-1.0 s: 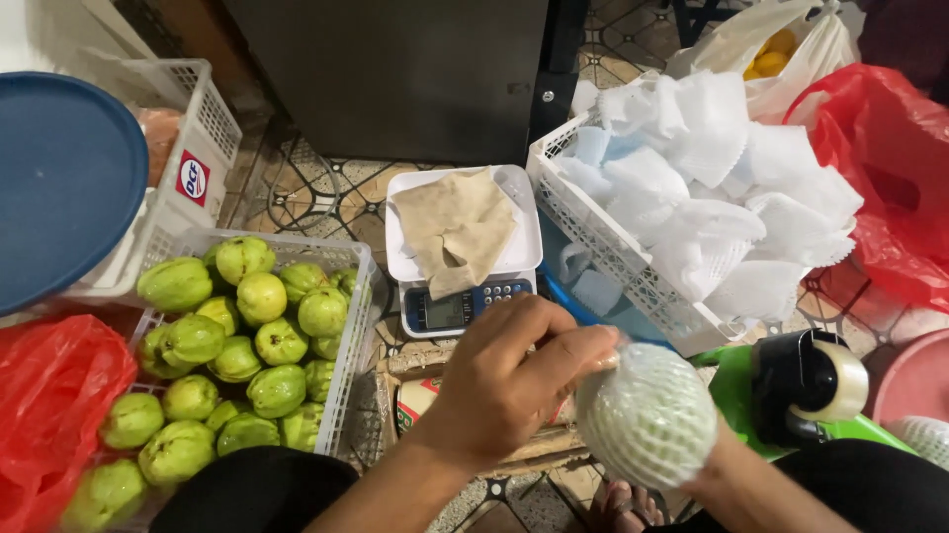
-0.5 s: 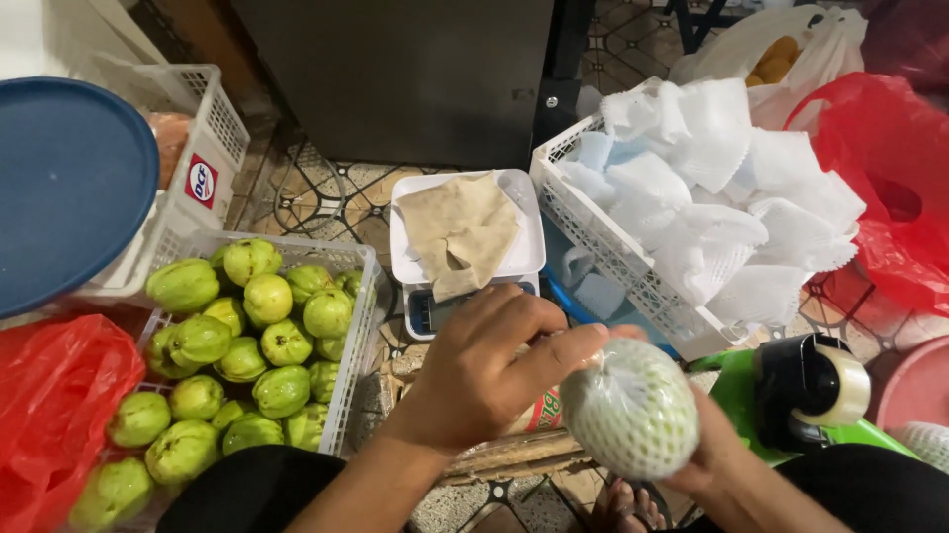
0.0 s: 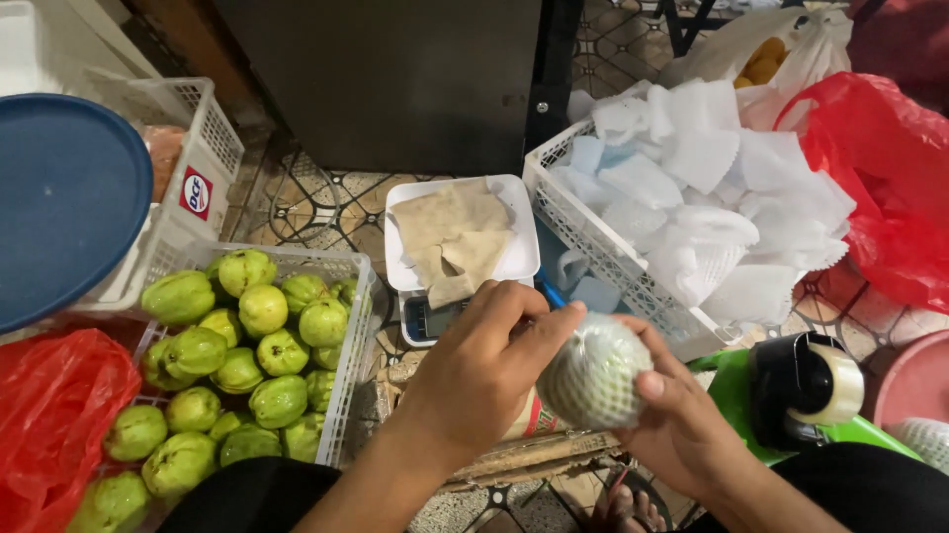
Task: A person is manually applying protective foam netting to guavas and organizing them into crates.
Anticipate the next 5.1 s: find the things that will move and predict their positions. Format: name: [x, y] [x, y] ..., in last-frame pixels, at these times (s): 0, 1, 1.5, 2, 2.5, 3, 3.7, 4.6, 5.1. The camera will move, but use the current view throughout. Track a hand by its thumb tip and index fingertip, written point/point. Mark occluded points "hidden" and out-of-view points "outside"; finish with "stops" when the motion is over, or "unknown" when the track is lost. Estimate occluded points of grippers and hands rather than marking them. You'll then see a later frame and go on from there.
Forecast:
guava wrapped in white foam net and plastic film: [596, 372] [685, 370] [707, 384] [725, 424] [883, 412] [738, 469] [739, 473] [722, 447] [810, 417]
left hand: [553, 335]/[572, 301] [625, 350]/[631, 335] [674, 380]/[666, 358] [721, 441]/[721, 360] [901, 427]/[843, 380] [752, 499]/[769, 419] [759, 496]/[770, 423] [752, 462]/[743, 426] [836, 412]/[820, 382]
right hand: [640, 383]/[605, 333] [713, 417]/[724, 329] [724, 433]/[745, 340] [815, 501]/[770, 369] [812, 455]/[816, 439] [805, 427]/[792, 426] [808, 428]/[803, 434] [801, 452]/[787, 473] [780, 460]/[769, 481]

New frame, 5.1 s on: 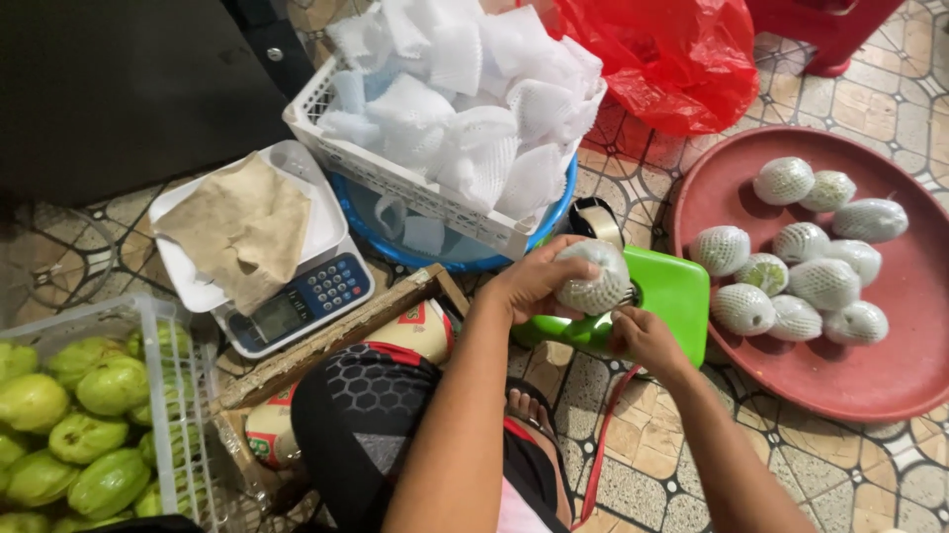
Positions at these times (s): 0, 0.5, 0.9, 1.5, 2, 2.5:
right hand: [604, 316]/[604, 336] [636, 300]/[613, 255] [605, 284]/[588, 234] [624, 277]/[607, 240] [632, 273]/[626, 240] [633, 275]/[628, 246]

